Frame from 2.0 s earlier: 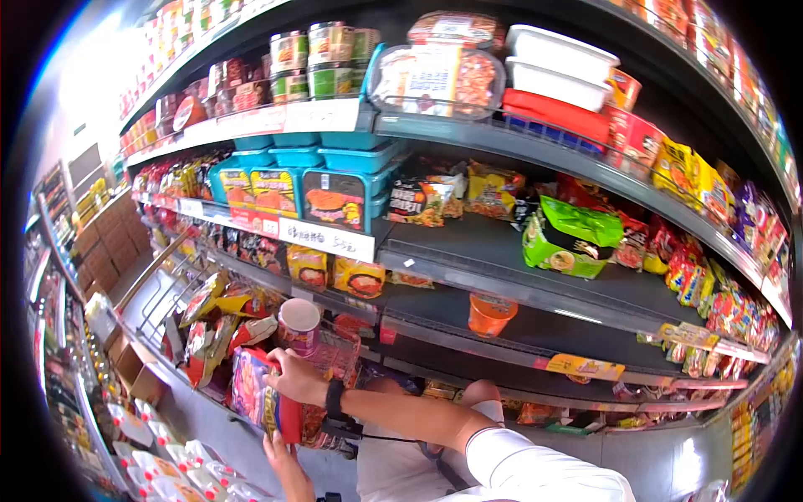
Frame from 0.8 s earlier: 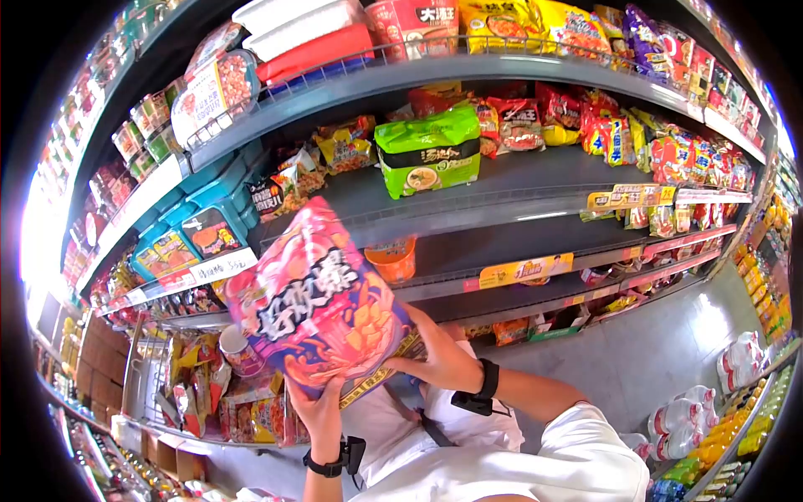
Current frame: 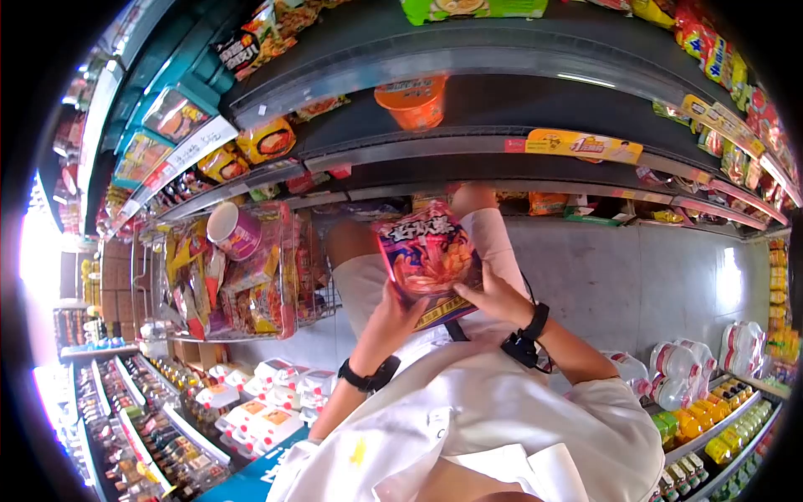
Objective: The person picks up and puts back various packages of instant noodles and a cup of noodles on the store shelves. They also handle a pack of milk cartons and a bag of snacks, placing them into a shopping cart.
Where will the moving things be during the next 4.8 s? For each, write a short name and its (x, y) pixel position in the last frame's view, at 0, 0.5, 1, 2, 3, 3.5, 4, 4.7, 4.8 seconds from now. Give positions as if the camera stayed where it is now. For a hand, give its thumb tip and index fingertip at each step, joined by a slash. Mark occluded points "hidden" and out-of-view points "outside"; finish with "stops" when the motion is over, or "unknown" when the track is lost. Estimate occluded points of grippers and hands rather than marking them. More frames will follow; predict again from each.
pink and purple noodle bag: (427, 261) (488, 223) (545, 179) hidden hidden (579, 166) stops
left hand: (422, 299)/(401, 272) (472, 241)/(463, 221) (518, 185)/(510, 170) (546, 160)/(546, 149) (399, 222)/(406, 214) (239, 280)/(236, 270) (237, 306)/(241, 298) (236, 301)/(235, 288) (246, 299)/(243, 284)
right hand: (457, 288)/(481, 255) (522, 242)/(533, 235) (561, 204)/(570, 191) (598, 164)/(600, 156) (485, 178)/(481, 172) (253, 243)/(251, 241) (258, 286)/(253, 266) (279, 273)/(254, 260) (274, 259)/(267, 222)

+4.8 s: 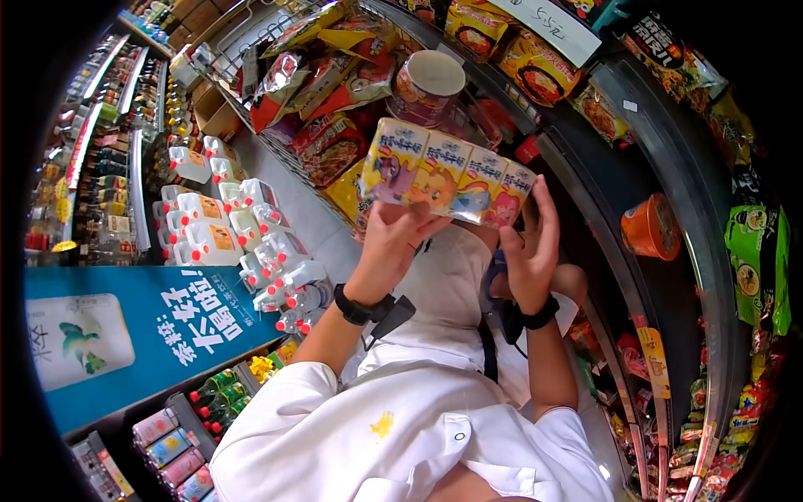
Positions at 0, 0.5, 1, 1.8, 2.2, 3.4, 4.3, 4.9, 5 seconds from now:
cartoon milk carton four-pack: (448, 176) (516, 225) (556, 261) (568, 286) (566, 296) (528, 431) (502, 493) outside outside
pink drink carton pack: (454, 139) (454, 139) (454, 139) (451, 141) (392, 156) hidden hidden (402, 499) outside
left hand: (422, 208)/(425, 179) (465, 204)/(475, 194) (501, 202)/(493, 186) (439, 128)/(437, 133) (388, 131)/(398, 139) (516, 376)/(508, 376) (518, 433)/(516, 431) outside outside
right hand: (505, 224)/(537, 186) (547, 250)/(548, 235) (576, 294)/(576, 277) (580, 317)/(584, 302) (588, 326)/(588, 309) (562, 433)/(554, 409) (494, 498)/(495, 498) outside outside/(347, 499)

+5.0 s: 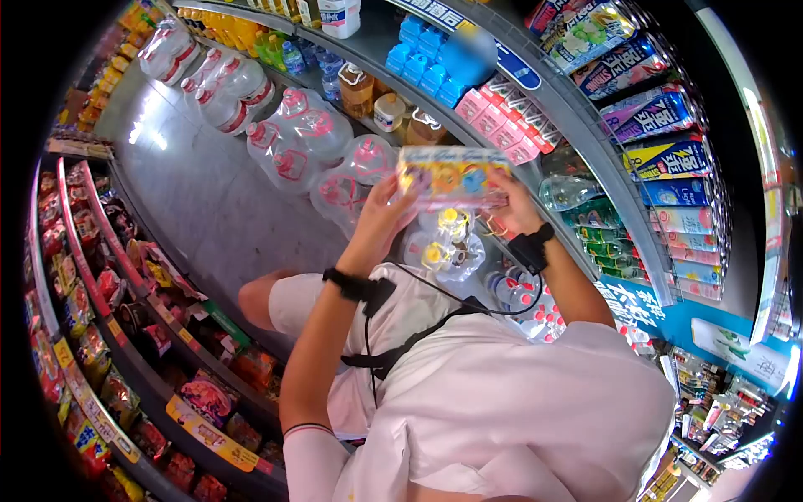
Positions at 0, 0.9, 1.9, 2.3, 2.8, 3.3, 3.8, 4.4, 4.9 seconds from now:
purple noodle cup: outside outside outside outside outside outside outside (321, 475) (301, 477)
left hand: (412, 190)/(409, 177) (396, 198)/(397, 189) (291, 483)/(285, 485) outside outside outside outside (338, 478)/(339, 480) (321, 475)/(322, 487)
right hand: (496, 171)/(489, 172) (552, 127)/(555, 122) (204, 447)/(204, 454) outside outside outside outside (333, 468)/(299, 468) (311, 469)/(281, 468)

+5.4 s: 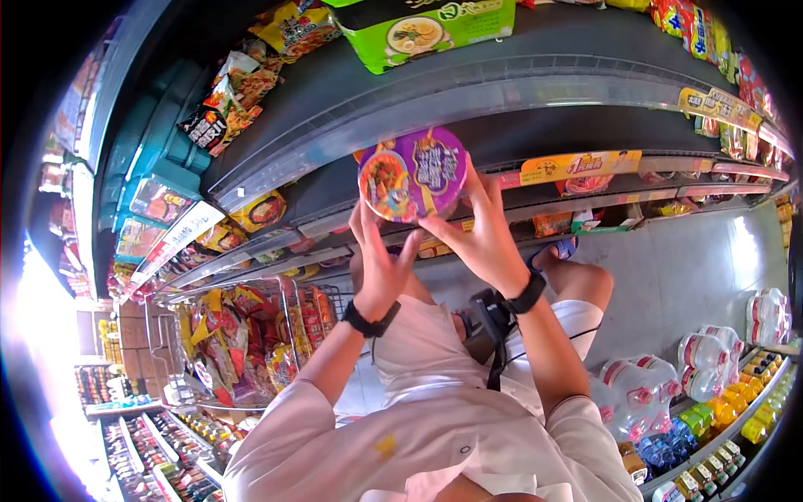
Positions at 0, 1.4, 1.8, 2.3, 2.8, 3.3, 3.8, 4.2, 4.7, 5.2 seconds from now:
purple noodle cup: (414, 176) (444, 139) stops
yellow noodle packet: (282, 364) (282, 364) (282, 364) (279, 367) (262, 374) (287, 326) (230, 190) (261, 30) (294, 21) (282, 36)
left hand: (418, 234)/(364, 192) (369, 209)/(349, 193) (276, 357)/(254, 352) (291, 390)/(268, 391) (270, 391)/(234, 385) (280, 354)/(259, 338) (211, 243)/(185, 228) (245, 47)/(234, 49) (289, 45)/(275, 33) (225, 105)/(219, 88)
right hand: (426, 224)/(466, 157) (437, 177)/(444, 154) (273, 336)/(269, 330) (278, 379)/(266, 346) (275, 378)/(269, 362) (299, 314)/(297, 297) (274, 175)/(290, 158) (270, 42)/(281, 29) (306, 38)/(315, 14) (248, 75)/(255, 70)

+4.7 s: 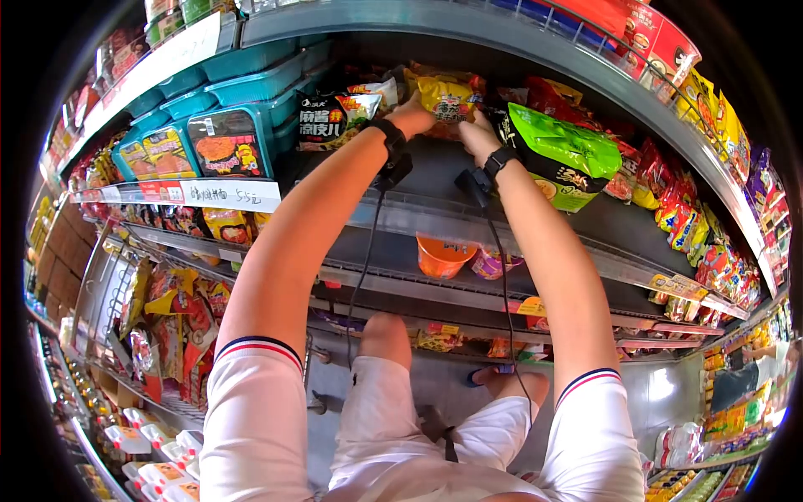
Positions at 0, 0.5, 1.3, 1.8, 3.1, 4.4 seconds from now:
yellow noodle packet: (229, 402) (229, 402) (229, 402) (230, 395) (436, 99) (438, 109)
left hand: (433, 116)/(423, 93) (428, 144)/(419, 120) (254, 407)/(225, 392) (267, 409)/(246, 390) (432, 124)/(419, 110) (417, 172)/(408, 176)
right hand: (448, 121)/(458, 104) (430, 128)/(430, 125) (257, 375)/(264, 369) (237, 381)/(247, 356) (448, 130)/(460, 117) (450, 116)/(471, 99)

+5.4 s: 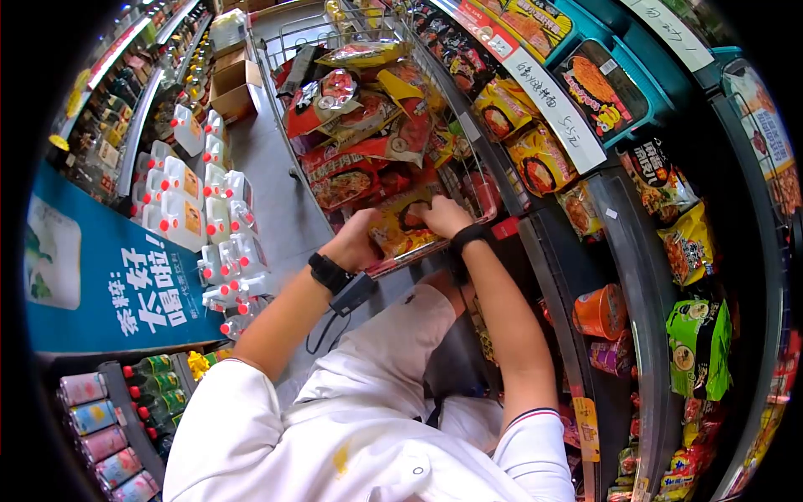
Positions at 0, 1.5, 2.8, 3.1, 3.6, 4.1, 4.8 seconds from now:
yellow noodle packet with bowl picture: (404, 222) (707, 262) (704, 252) (698, 251) (698, 253) (697, 260) (706, 277)
left hand: (386, 217)/(402, 219) (674, 239)/(684, 207) (690, 262)/(696, 257) (671, 264)/(674, 223) (673, 264)/(674, 230) (674, 266)/(677, 233) (694, 256)/(698, 253)
right hand: (416, 209)/(433, 212) (710, 292)/(716, 297) (680, 285)/(693, 271) (675, 285)/(692, 281) (677, 288)/(696, 282) (674, 286)/(691, 281) (687, 296)/(700, 290)

